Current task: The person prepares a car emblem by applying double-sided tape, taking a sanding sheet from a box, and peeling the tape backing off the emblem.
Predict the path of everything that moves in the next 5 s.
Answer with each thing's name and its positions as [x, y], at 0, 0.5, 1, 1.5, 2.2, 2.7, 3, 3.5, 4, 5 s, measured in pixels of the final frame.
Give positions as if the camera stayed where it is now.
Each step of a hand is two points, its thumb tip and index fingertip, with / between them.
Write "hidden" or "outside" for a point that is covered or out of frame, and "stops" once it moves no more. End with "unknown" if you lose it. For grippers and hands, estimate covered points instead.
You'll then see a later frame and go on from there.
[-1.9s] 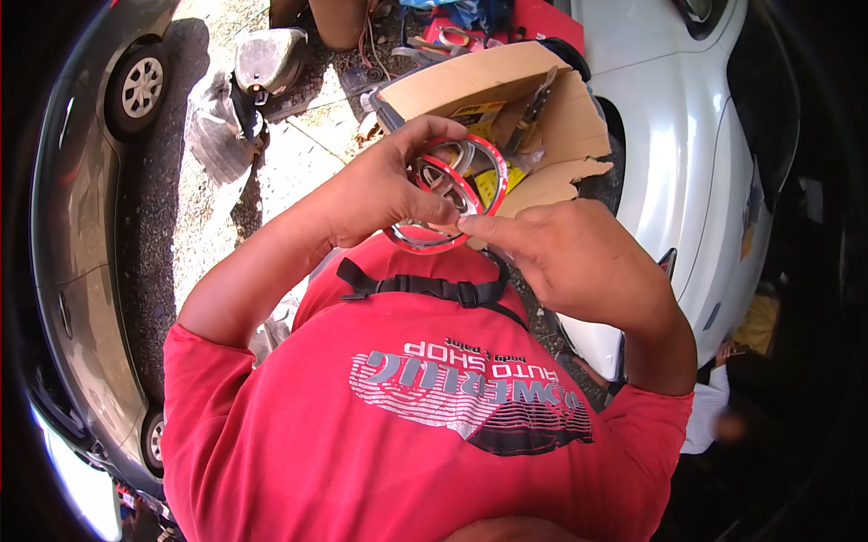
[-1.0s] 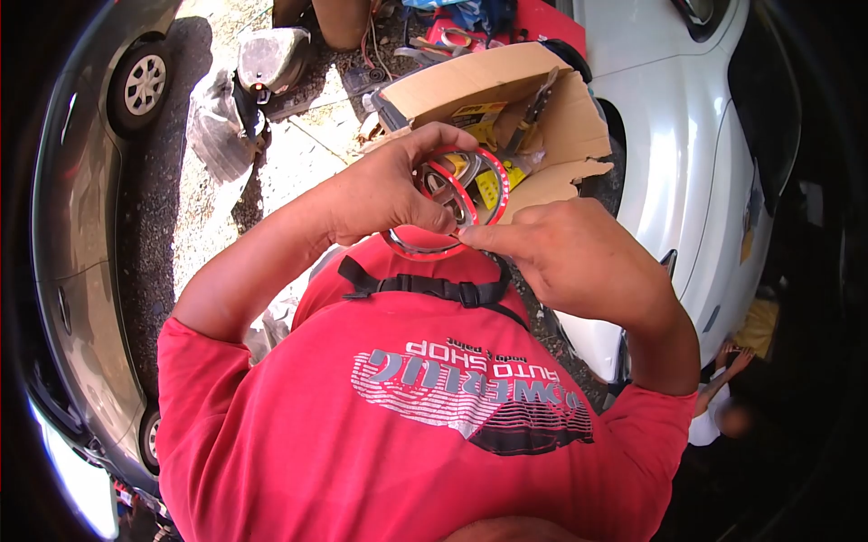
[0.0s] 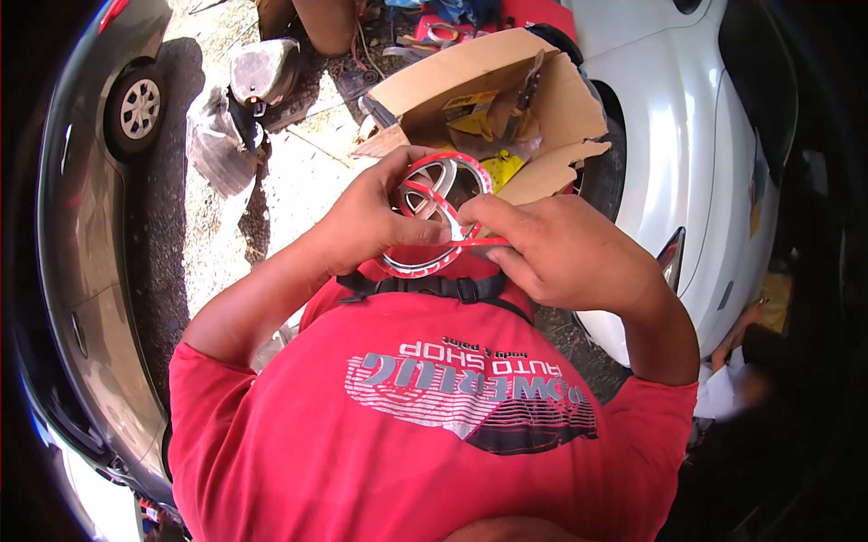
chrome Toyota emblem with red tape: [434, 214] [420, 211] [425, 184] [437, 175] [444, 179] [461, 172] [466, 165] [449, 136] [438, 109] [418, 49]
roll of red double-sided tape: hidden hidden hidden hidden hidden [527, 190] [523, 174] [518, 143] [506, 103] [506, 44]
yellow-handled tin snips: [525, 98] [525, 98] [525, 98] [525, 98] [525, 98] [525, 98] [525, 98] [525, 98] [525, 96] [589, 125]
left hand: [442, 240]/[444, 165] [417, 234]/[431, 211] [400, 210]/[435, 178] [426, 211]/[455, 176] [433, 212]/[457, 182] [458, 206]/[490, 173] [463, 191]/[498, 172] [439, 161]/[480, 133] [434, 142]/[465, 95] [413, 80]/[458, 45]
right hand: [503, 251]/[482, 217] [503, 247]/[489, 212] [529, 185]/[520, 168] [538, 188]/[533, 177] [543, 194]/[534, 175] [539, 175]/[530, 165] [532, 174]/[525, 160] [639, 176]/[640, 167] [553, 115]/[567, 107] [595, 160]/[585, 135]

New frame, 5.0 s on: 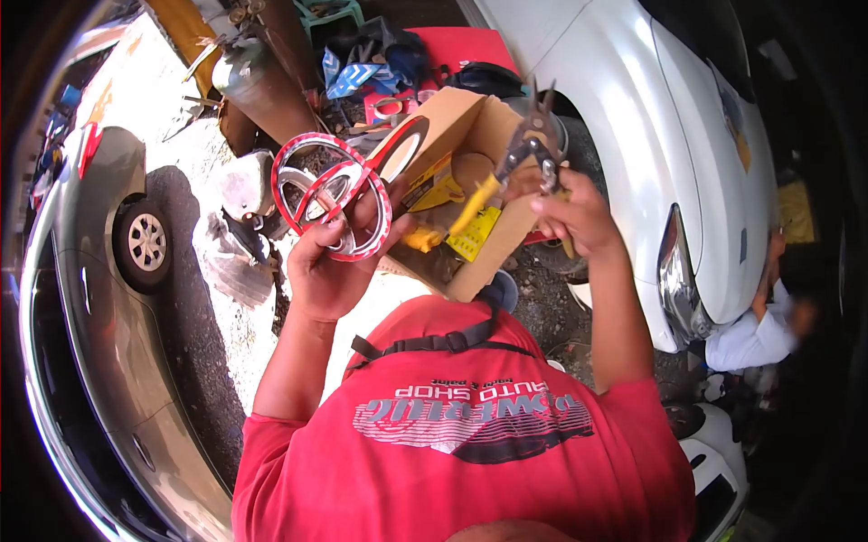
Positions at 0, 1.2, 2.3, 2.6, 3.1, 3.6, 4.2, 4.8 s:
chrome Toyota emblem with red tape: [330, 195] [354, 202] [355, 202] [350, 204] [315, 218] [319, 235] [314, 248] [348, 255]
roll of red double-sided tape: [399, 152] [401, 145] [409, 147] [403, 153] [367, 165] [384, 190] [452, 199] hidden
yellow-handled tin snips: [529, 163] [483, 247] [484, 244] [479, 242] [524, 189] [484, 220] [480, 233] hidden
left hand: [334, 228]/[363, 170] [376, 246]/[386, 185] [377, 240]/[382, 176] [370, 240]/[376, 181] [327, 248]/[339, 191] [327, 269]/[356, 209] [318, 278]/[347, 233] [358, 284]/[372, 238]
right hand: [536, 204]/[522, 182] [517, 299]/[497, 213] [516, 282]/[489, 209] [509, 285]/[480, 204] [531, 233]/[539, 157] [478, 211]/[472, 161] [460, 187]/[454, 181] [408, 263]/[392, 241]

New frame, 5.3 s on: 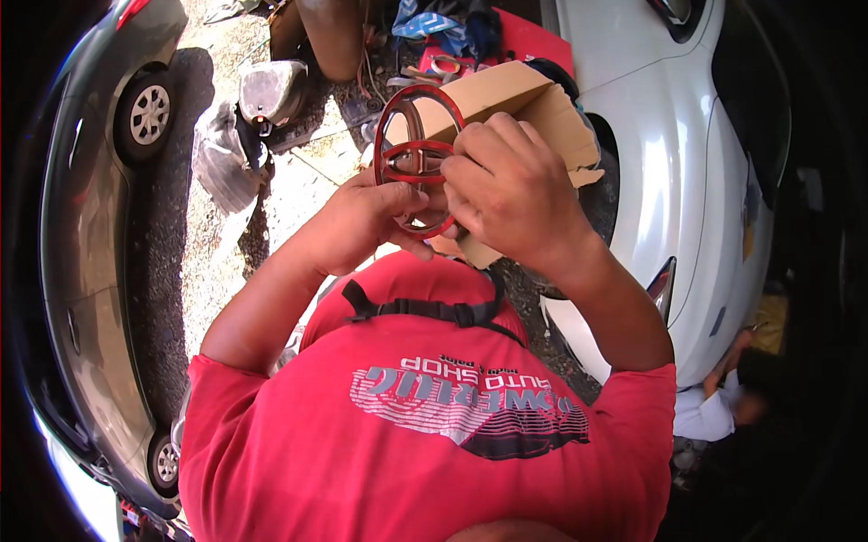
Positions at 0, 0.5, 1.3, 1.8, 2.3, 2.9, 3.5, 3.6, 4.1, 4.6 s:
left hand: [417, 194]/[442, 171] [414, 178]/[443, 168] [418, 157]/[438, 152] [430, 175]/[442, 166] [419, 170]/[436, 152] [415, 170]/[423, 159] [421, 170]/[422, 158] [421, 173]/[422, 160] stops
right hand: [459, 188]/[467, 181] [456, 185]/[468, 179] [463, 176]/[463, 166] [467, 173]/[467, 166] [450, 172]/[450, 163] [451, 168]/[446, 165] [455, 177]/[444, 171] [461, 178]/[445, 172] [457, 182]/[440, 177] [464, 188]/[445, 180]

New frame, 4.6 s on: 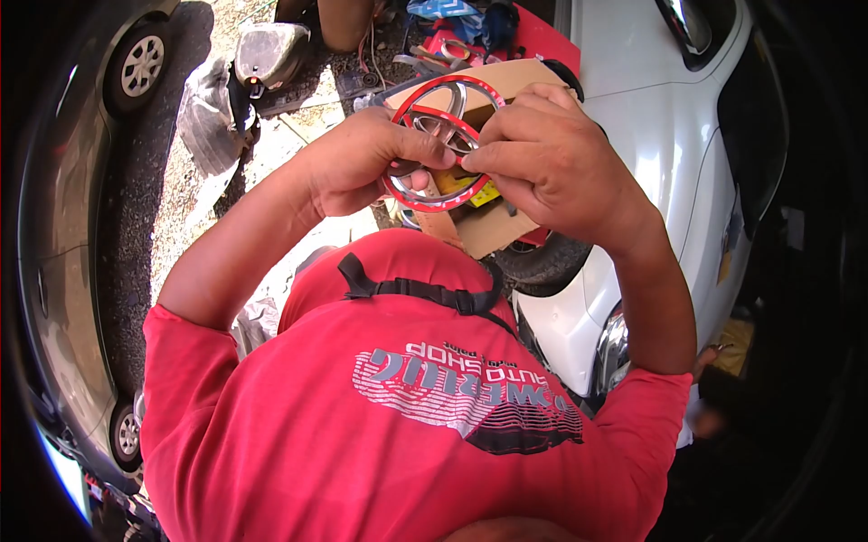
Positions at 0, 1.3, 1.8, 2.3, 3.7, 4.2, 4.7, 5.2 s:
left hand: [450, 159]/[453, 146] [469, 168]/[465, 154] [461, 174]/[460, 164] [465, 166]/[466, 157] [463, 171]/[468, 155] [456, 158]/[460, 147] [440, 159]/[447, 150] [433, 145]/[441, 140]
right hand: [495, 176]/[477, 165] [501, 173]/[505, 168] [500, 172]/[503, 164] [501, 167]/[506, 159] [498, 174]/[499, 163] [503, 190]/[484, 169] [525, 192]/[494, 156] [519, 168]/[532, 124]

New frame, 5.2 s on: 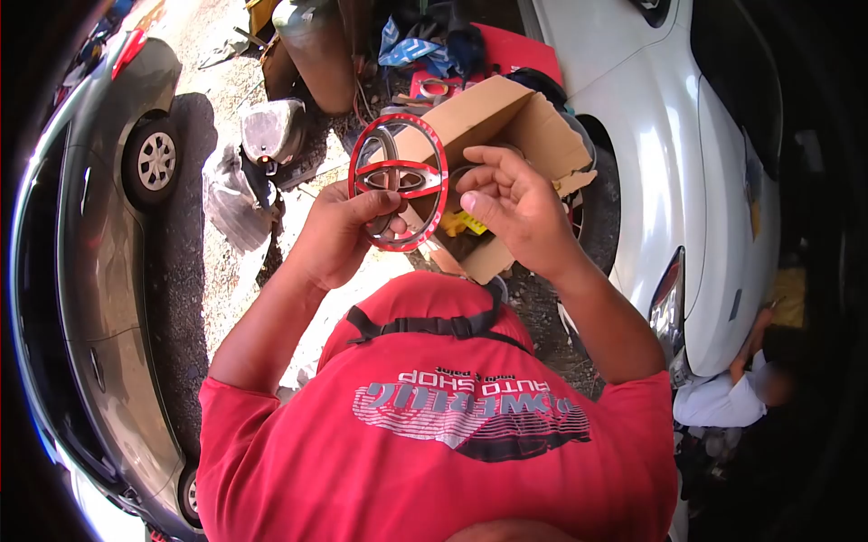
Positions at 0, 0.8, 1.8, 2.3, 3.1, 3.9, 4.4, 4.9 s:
chrome Toyota emblem with red tape: [397, 182] [415, 185] [426, 182] [436, 192] [418, 182] [377, 185] [383, 194] [417, 216]
left hand: [393, 197]/[401, 189] [410, 209]/[418, 190] [397, 196]/[416, 181] [423, 209]/[428, 188] [415, 195]/[412, 171] [367, 201]/[363, 170] [372, 210]/[374, 179] [400, 235]/[402, 198]
right hand: [472, 194]/[475, 149] [442, 200]/[429, 200] [449, 203]/[439, 208] [466, 207]/[451, 218] [453, 510]/[389, 514] [525, 351]/[507, 337] [517, 322]/[505, 300] [472, 253]/[465, 231]

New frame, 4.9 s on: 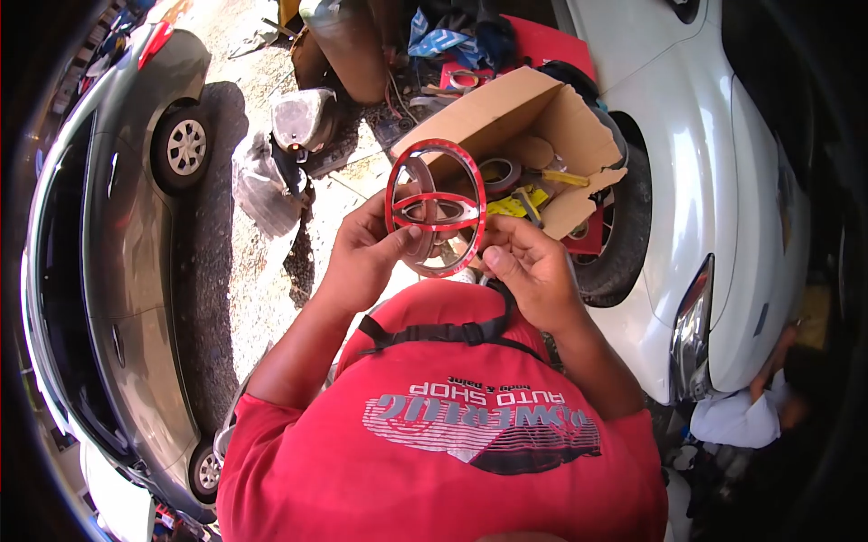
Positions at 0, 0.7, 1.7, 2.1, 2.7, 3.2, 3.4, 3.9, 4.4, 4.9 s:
chrome Toyota emblem with red tape: [435, 209] [444, 238] [449, 265] [423, 263] [373, 273] [351, 268] [348, 269] [351, 272] [354, 275] [361, 266]
yellow sanding sheet pack: [514, 205] [514, 205] [514, 205] [514, 205] [514, 205] [514, 205] [514, 205] [502, 206] [500, 157] [510, 179]
left hand: [416, 227]/[421, 190] [401, 207]/[429, 199] [432, 210]/[446, 231] [344, 227]/[424, 217] [275, 245]/[374, 212] [256, 247]/[347, 207] [257, 249]/[341, 208] unknown
right hand: [490, 249]/[485, 225] [485, 222]/[477, 230] [489, 238]/[481, 245] [479, 249]/[472, 249] [571, 190]/[570, 183] [587, 174]/[588, 166] [567, 186]/[567, 180] [535, 201]/[534, 194] [509, 170]/[519, 175] [547, 178]/[540, 174]

